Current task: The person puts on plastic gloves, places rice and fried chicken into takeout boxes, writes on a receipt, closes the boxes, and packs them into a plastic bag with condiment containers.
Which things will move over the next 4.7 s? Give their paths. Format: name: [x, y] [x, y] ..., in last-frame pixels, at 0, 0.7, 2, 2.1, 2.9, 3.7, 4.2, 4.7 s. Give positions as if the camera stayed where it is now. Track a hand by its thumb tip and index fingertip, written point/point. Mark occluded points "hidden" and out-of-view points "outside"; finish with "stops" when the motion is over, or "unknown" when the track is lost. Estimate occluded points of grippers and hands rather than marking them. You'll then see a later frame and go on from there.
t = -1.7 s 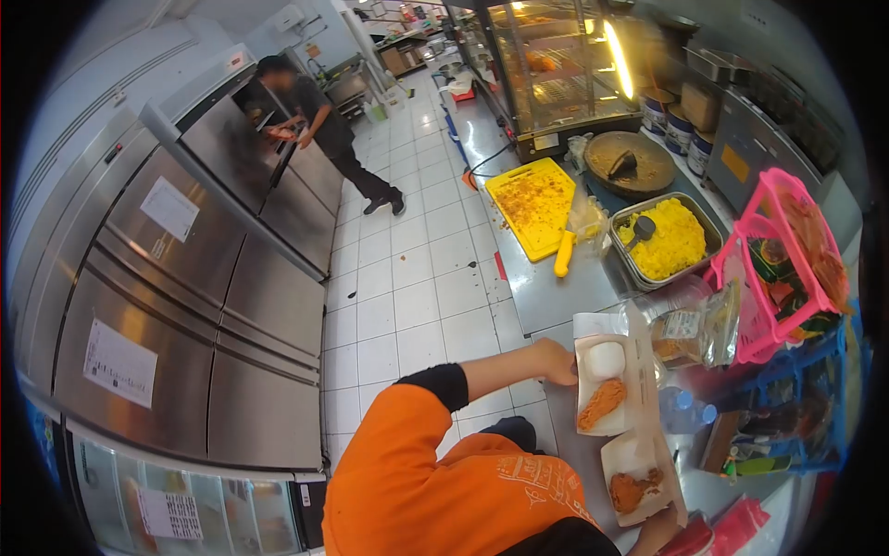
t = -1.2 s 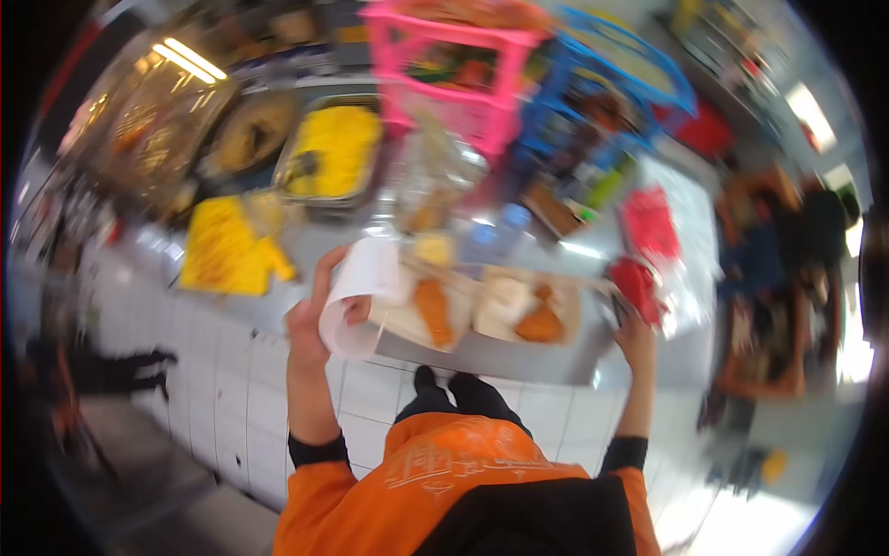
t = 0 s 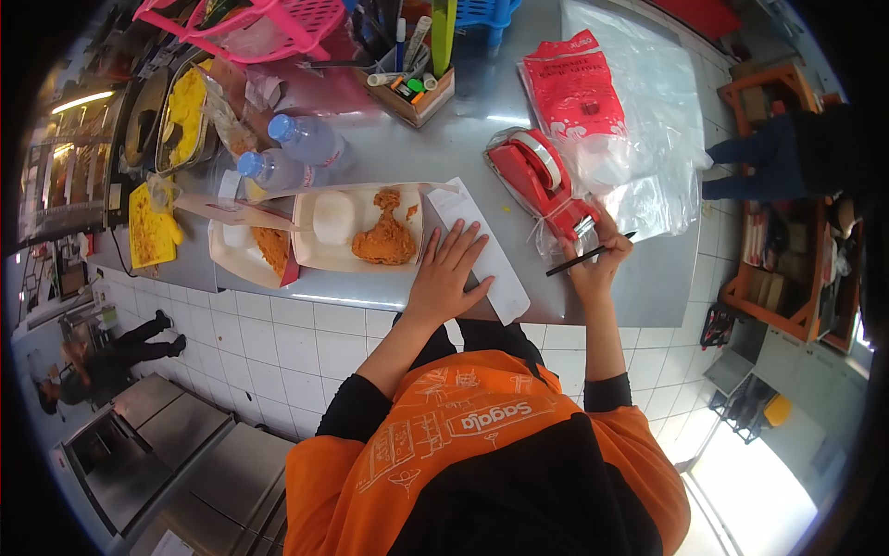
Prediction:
long white paper receipt: [482, 252] [479, 249] [480, 246] [480, 246] [482, 240] [519, 210] stops
black pen: [590, 254] [537, 179] [539, 76] [548, 173] [517, 244] [546, 269] [543, 277] [557, 259]
red tape dispenser: [539, 181] [527, 116] [546, 34] [545, 25] stops
left hand: [489, 277]/[483, 237] [486, 275]/[483, 237] [490, 277]/[484, 236] [490, 283]/[479, 238] [496, 290]/[460, 221] [495, 286]/[463, 222] [495, 284]/[466, 223] [496, 288]/[473, 226]
right hand: [558, 239]/[606, 239] [516, 163]/[565, 167] [526, 66]/[558, 61] [530, 145]/[525, 139] [479, 232]/[488, 238] [509, 248]/[516, 256] [505, 257]/[513, 264] [519, 252]/[531, 264]

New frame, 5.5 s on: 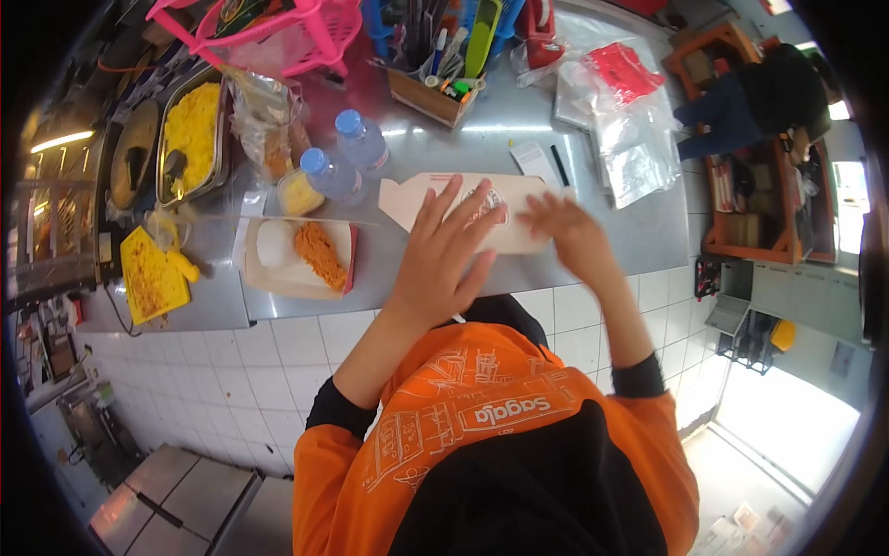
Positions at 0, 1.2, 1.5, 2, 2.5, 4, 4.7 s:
takeout box with chicken thigh and rice: [475, 213] [478, 228] [485, 221] [482, 231] [468, 176] [470, 189] [478, 184]
takeout box with chicken drumstick and rice: [299, 256] [299, 256] [299, 256] [299, 256] [299, 256] [299, 256] [322, 256]
left hand: [491, 252]/[495, 205] [444, 230]/[419, 205] [480, 245]/[467, 194] [477, 277]/[495, 237] [503, 210]/[500, 172] [481, 231]/[478, 191] [288, 278]/[279, 259]
right hand: [552, 234]/[528, 211] [515, 227]/[529, 178] [527, 251]/[502, 209] [537, 260]/[509, 254] [546, 39]/[540, 44] [503, 246]/[509, 254] [340, 278]/[368, 226]

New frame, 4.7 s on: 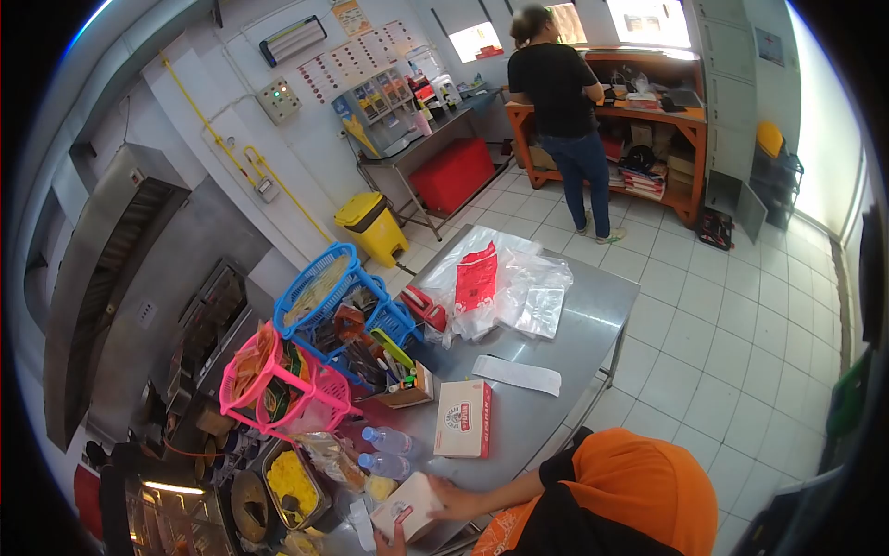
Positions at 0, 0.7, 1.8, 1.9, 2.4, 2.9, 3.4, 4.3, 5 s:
takeout box with chicken drumstick and rice: [410, 509] [434, 500] [449, 503] [450, 500] [441, 481] [440, 480] [437, 427] [459, 391] [457, 399]
clear plastic carrier bag: hidden hidden hidden hidden hidden hidden hidden [538, 294] [521, 270]
left hand: [393, 528]/[386, 525] [406, 520]/[408, 515] [459, 541]/[447, 512] [471, 536]/[446, 503] [463, 490]/[436, 476] [462, 488]/[433, 479] [452, 438]/[420, 418] [477, 390]/[452, 379] [501, 436]/[500, 429]
right hand: [426, 513]/[425, 478] [436, 482]/[434, 458] [487, 508]/[462, 519] [486, 503]/[462, 514] [426, 305]/[430, 304] [444, 329]/[444, 333] [460, 432]/[470, 430] [534, 286]/[541, 286] [498, 237]/[499, 238]

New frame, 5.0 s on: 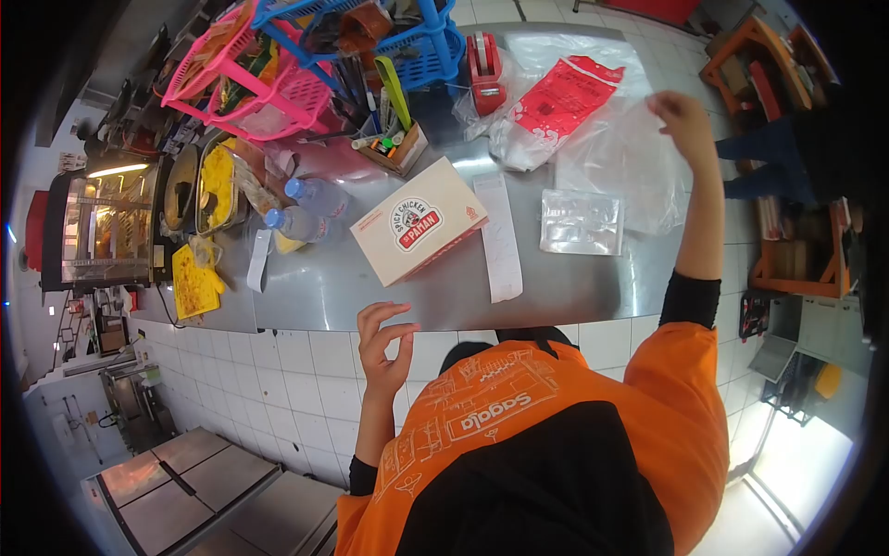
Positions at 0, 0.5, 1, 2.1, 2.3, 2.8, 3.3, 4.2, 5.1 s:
clear plastic carrier bag: [632, 160] [384, 420] [358, 487] [293, 407] [285, 382] [295, 354] [248, 297] [222, 302] [254, 307]
left hand: [412, 332]/[416, 327] [357, 442]/[359, 401] [344, 480]/[343, 470] [278, 406]/[285, 403] [274, 385]/[288, 383] [270, 341]/[282, 346] [234, 314]/[234, 312] [246, 334]/[242, 333] [233, 310]/[227, 304]
right hand: [651, 100]/[651, 100] [410, 487]/[386, 485] [344, 482]/[338, 476] [294, 412]/[292, 405] [272, 364]/[270, 357] [282, 359]/[294, 351] [263, 309]/[269, 295] [258, 318]/[246, 300] [285, 318]/[260, 299]

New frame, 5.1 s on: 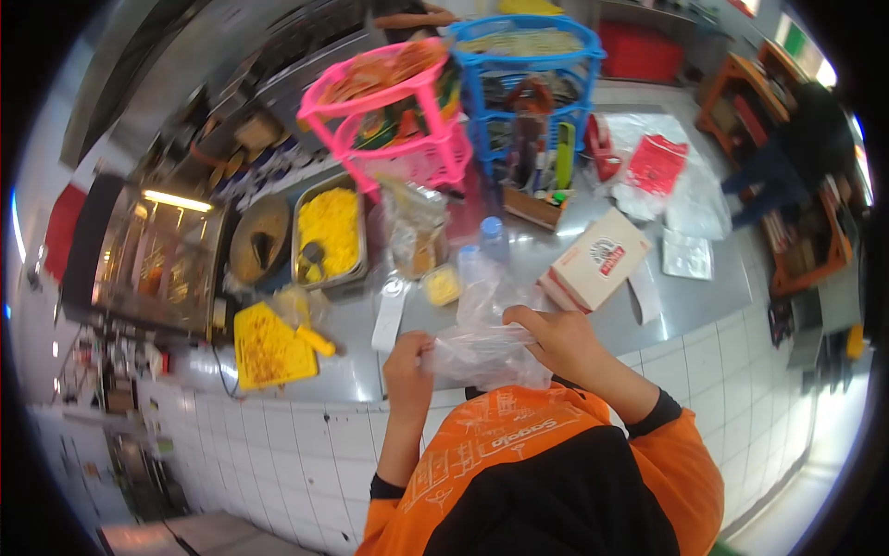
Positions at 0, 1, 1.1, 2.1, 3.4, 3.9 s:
clear plastic carrier bag: [483, 338] [475, 326] [489, 324] [572, 215] stops
red packet of plastic gloves: [654, 165] [658, 164] [659, 164] [669, 165] [674, 159] [649, 149]
clear disposable plastic glove: hidden hidden hidden [659, 199] [666, 197] [682, 185]
left hand: [425, 352]/[426, 343] [429, 383]/[429, 375] [437, 362]/[436, 343] [650, 192]/[643, 186] [670, 208]/[663, 190] [647, 191]/[641, 183]
right hand: [535, 340]/[514, 320] [645, 210]/[646, 203] [646, 204]/[649, 202] [660, 202]/[659, 204] [671, 183]/[667, 182] [686, 199]/[681, 203]

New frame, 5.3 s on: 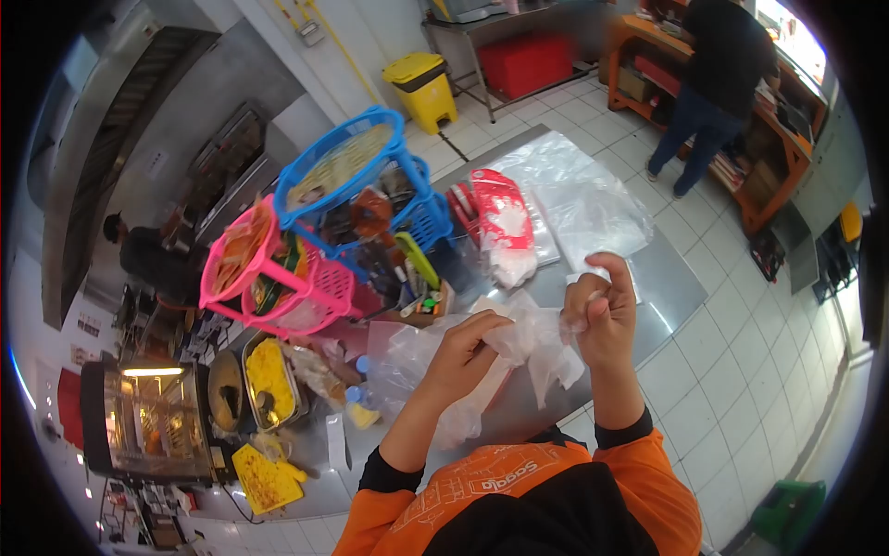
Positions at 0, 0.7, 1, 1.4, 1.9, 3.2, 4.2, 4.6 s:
takeout box with chicken thigh and rice: hidden hidden [408, 449] [408, 449] [408, 449] [408, 449] [478, 362] [360, 461]
takeout box with chicken drumstick and rice: [495, 351] [495, 351] [495, 351] [495, 351] [495, 351] [332, 480] [394, 506] [368, 509]
clear plastic carrier bag: [424, 373] [337, 465] [337, 491] [364, 466] [366, 502] [369, 492] [383, 512] [355, 522]
clear disposable plastic glove: [539, 342] [364, 432] [348, 400] [392, 452] hidden hidden hidden hidden
left hand: [504, 344]/[515, 325] [297, 421]/[297, 406] [338, 468]/[313, 434] [354, 508]/[350, 491] [340, 533]/[336, 524] [310, 524]/[306, 497] [325, 528]/[310, 499] outside/[275, 513]
right hand: [598, 310]/[579, 256] [363, 435]/[365, 415] [361, 385]/[356, 371] [362, 459]/[361, 440] [435, 476]/[375, 452] [352, 521]/[322, 471] [503, 392]/[438, 403] [383, 530]/[312, 454]

